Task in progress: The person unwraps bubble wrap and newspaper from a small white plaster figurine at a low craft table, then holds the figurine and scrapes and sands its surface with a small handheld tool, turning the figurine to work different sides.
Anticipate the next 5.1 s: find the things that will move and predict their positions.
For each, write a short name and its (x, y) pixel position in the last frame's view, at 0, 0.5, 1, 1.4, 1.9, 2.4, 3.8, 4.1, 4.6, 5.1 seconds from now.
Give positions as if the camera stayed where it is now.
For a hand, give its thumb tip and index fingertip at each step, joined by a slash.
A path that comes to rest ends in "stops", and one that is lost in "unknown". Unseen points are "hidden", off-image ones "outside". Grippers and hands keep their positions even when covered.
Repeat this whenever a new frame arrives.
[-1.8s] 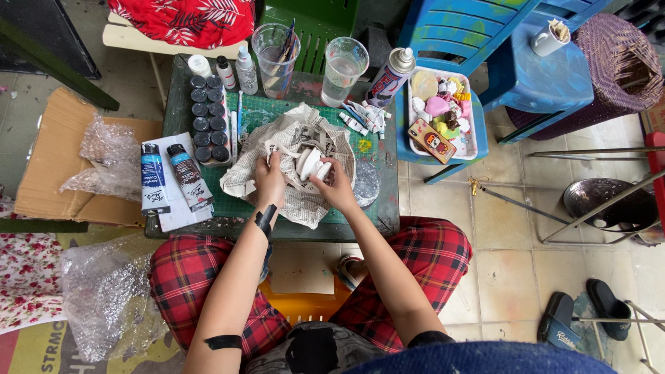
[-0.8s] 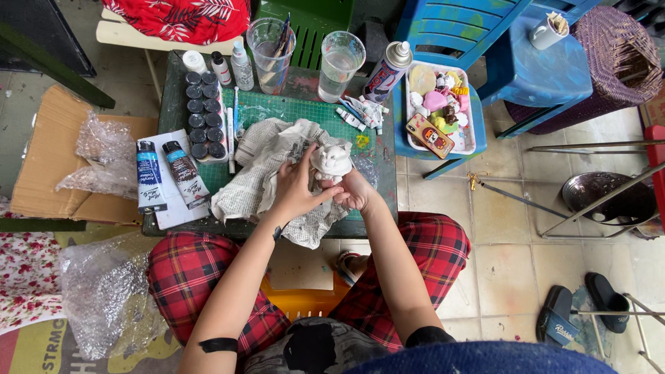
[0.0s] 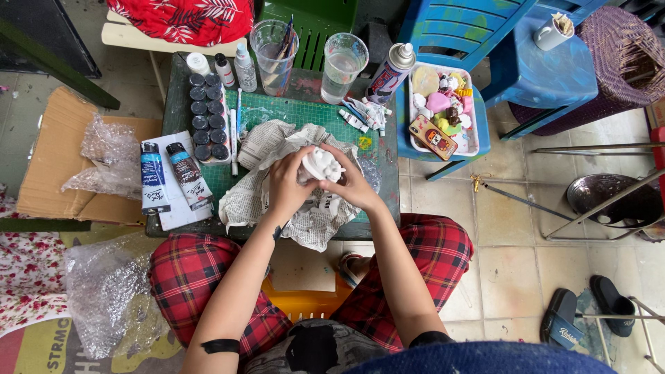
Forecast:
white plaster figurine: (320, 166) (358, 137) (340, 114) (336, 119) stops
loose crumpled newspaper sheet: (286, 192) (290, 183) (284, 185) (288, 187) (279, 206) (310, 204) (194, 167) (63, 189) (94, 158) (140, 188)
left hand: (322, 180)/(312, 150) (296, 199)/(270, 150) (242, 182)/(236, 145) (232, 169)/(219, 144) (262, 178)/(246, 153) (339, 239)/(329, 172) (235, 182)/(211, 158) (128, 191)/(60, 186) (164, 168)/(107, 164) (191, 195)/(165, 180)
right hand: (321, 184)/(323, 149) (380, 133)/(365, 131) (327, 116)/(344, 92) (327, 133)/(343, 98) (310, 205)/(326, 160) (339, 175)/(329, 174) (278, 193)/(273, 170) (256, 178)/(247, 157) (164, 170)/(144, 150) (166, 183)/(138, 170)

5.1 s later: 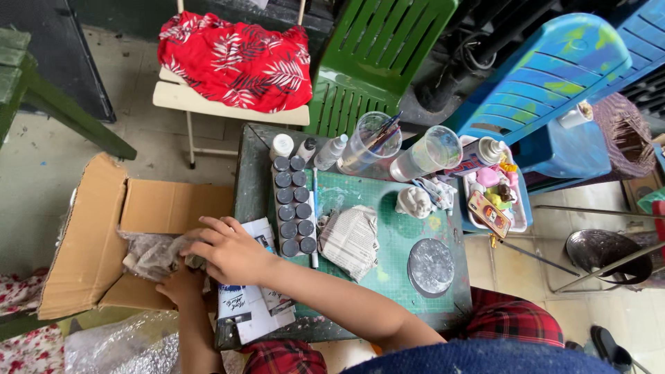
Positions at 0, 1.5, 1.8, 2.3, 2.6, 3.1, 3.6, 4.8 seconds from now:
white plaster figurine: (414, 203) (414, 203) (414, 203) (401, 200) (417, 278) (399, 275) (388, 272) (388, 270)
loose crumpled newspaper sheet: (161, 256) (163, 269) stops
dusty gray sandpaper disc: (430, 266) (444, 234) (474, 229) (497, 237) (436, 252) (414, 261) (428, 251) (424, 277)
left hand: (209, 254)/(178, 237) (369, 234)/(367, 228) (372, 214)/(375, 173) (373, 189)/(360, 170) (346, 240)/(371, 227) (349, 245)/(363, 233) (363, 253)/(354, 237) (373, 255)/(351, 230)
right hand: (210, 262)/(182, 250) (446, 232)/(447, 221) (479, 235)/(467, 222) (493, 250)/(475, 222) (428, 253)/(415, 226) (403, 255)/(411, 235) (415, 239)/(415, 229) (403, 265)/(401, 253)

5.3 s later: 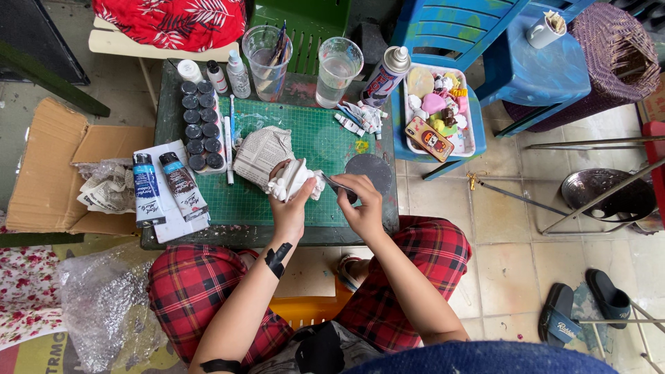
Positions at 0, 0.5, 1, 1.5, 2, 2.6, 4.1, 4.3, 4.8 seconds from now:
white plaster figurine: (294, 181) (292, 180) (301, 172) (302, 177) (300, 178) (296, 178) (289, 176) (294, 183) (309, 186)
dusty gray sandpaper disc: (341, 188) (342, 187) (344, 186) (342, 190) (336, 193) (335, 196) (368, 176) (359, 187) (354, 188)
left hand: (310, 182)/(293, 162) (308, 180)/(293, 162) (293, 173)/(300, 161) (287, 170)/(305, 162) (290, 174)/(299, 164) (292, 176)/(294, 162) (299, 190)/(281, 148) (306, 202)/(290, 160) (320, 205)/(310, 168)
right hand: (341, 189)/(336, 178) (340, 191)/(334, 179) (345, 187)/(343, 173) (344, 190)/(348, 173) (338, 191)/(340, 176) (337, 189)/(338, 177) (369, 178)/(369, 166) (360, 185)/(361, 171) (354, 186)/(354, 172)

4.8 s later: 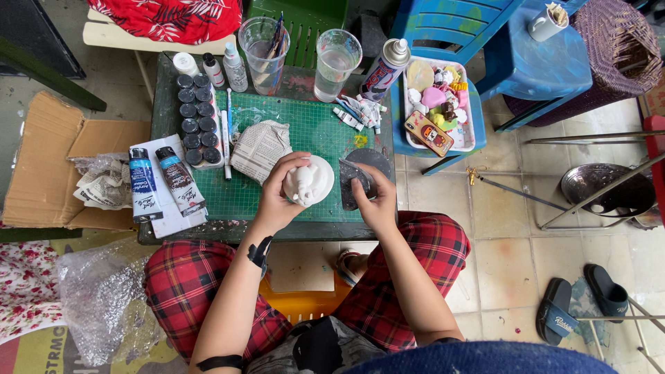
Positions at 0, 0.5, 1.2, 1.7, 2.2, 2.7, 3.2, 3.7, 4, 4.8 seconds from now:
white plaster figurine: (308, 181) (311, 186) (313, 183) (316, 188) (315, 189) (294, 176) (293, 175) (314, 189) (290, 171) (309, 181)
dusty gray sandpaper disc: (353, 183) (351, 182) (348, 181) (342, 183) (341, 185) (358, 177) (326, 198) (339, 182) (322, 200) (347, 190)
left hand: (318, 200)/(308, 163) (320, 203)/(313, 169) (322, 199)/(313, 166) (324, 201)/(317, 173) (321, 202)/(322, 177) (309, 188)/(293, 161) (307, 184)/(289, 159) (321, 199)/(317, 172) (304, 182)/(287, 157) (325, 195)/(306, 161)
right hand: (353, 181)/(353, 167) (350, 183)/(345, 170) (347, 181)/(342, 168) (341, 184)/(339, 169) (342, 184)/(339, 169) (355, 175)/(355, 160) (328, 197)/(325, 185) (338, 182)/(334, 168) (328, 200)/(323, 188) (348, 179)/(351, 171)

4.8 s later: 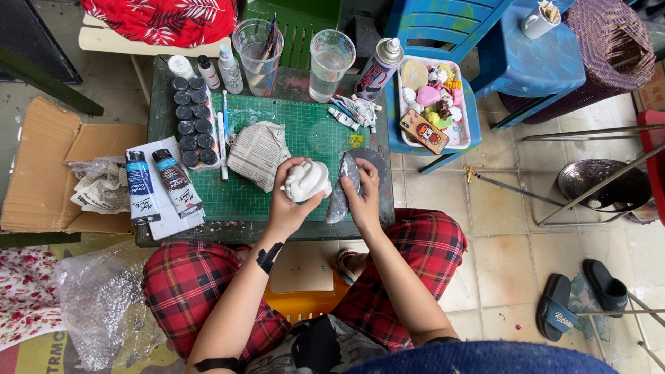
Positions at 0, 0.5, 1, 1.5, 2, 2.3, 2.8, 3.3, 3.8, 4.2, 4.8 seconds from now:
white plaster figurine: (306, 181) (295, 177) (287, 184) (293, 181) (276, 173) (287, 166) (291, 171) (296, 173) (304, 178) (302, 175) (305, 170)
dusty gray sandpaper disc: (344, 189) (351, 180) (319, 222) (338, 184) (341, 188) (341, 185) (347, 185) (351, 184) (356, 181) (355, 183) (340, 200)
left hand: (322, 195)/(303, 161) (297, 182)/(298, 156) (264, 178)/(304, 170) (277, 172)/(299, 166) (268, 168)/(283, 158) (283, 172)/(289, 151) (297, 177)/(276, 152) (308, 186)/(281, 154) (317, 189)/(295, 158) (312, 187)/(289, 154) (292, 174)/(294, 152)
right hand: (345, 179)/(348, 170) (367, 172)/(370, 160) (317, 225)/(318, 210) (333, 190)/(350, 163) (333, 188)/(337, 177) (334, 187)/(342, 172) (337, 188)/(344, 173) (343, 184)/(352, 166) (348, 181)/(358, 163) (347, 184)/(358, 164) (333, 202)/(340, 180)

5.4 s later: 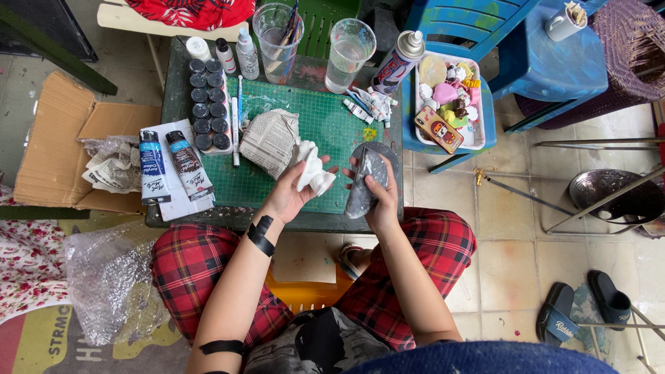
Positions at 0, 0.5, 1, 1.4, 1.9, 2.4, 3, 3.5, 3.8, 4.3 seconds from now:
dusty gray sandpaper disc: (366, 183) (345, 182) (337, 187) (329, 191) (323, 199) (318, 205) (361, 186) (351, 188) (337, 198) (348, 195)
left hand: (302, 162)/(314, 150) (308, 164)/(309, 152) (301, 163)/(303, 154) (300, 163)/(303, 154) (302, 160)/(302, 150) (296, 158)/(301, 149) (291, 161)/(306, 153) (293, 161)/(314, 157) (294, 164)/(314, 163) (299, 174)/(299, 156)
right hand: (365, 181)/(368, 158) (340, 181)/(343, 166) (337, 192)/(328, 182) (336, 195)/(325, 186) (336, 203)/(319, 195) (332, 205)/(316, 197) (356, 186)/(363, 166) (343, 186)/(356, 179) (336, 195)/(336, 191) (343, 187)/(357, 180)

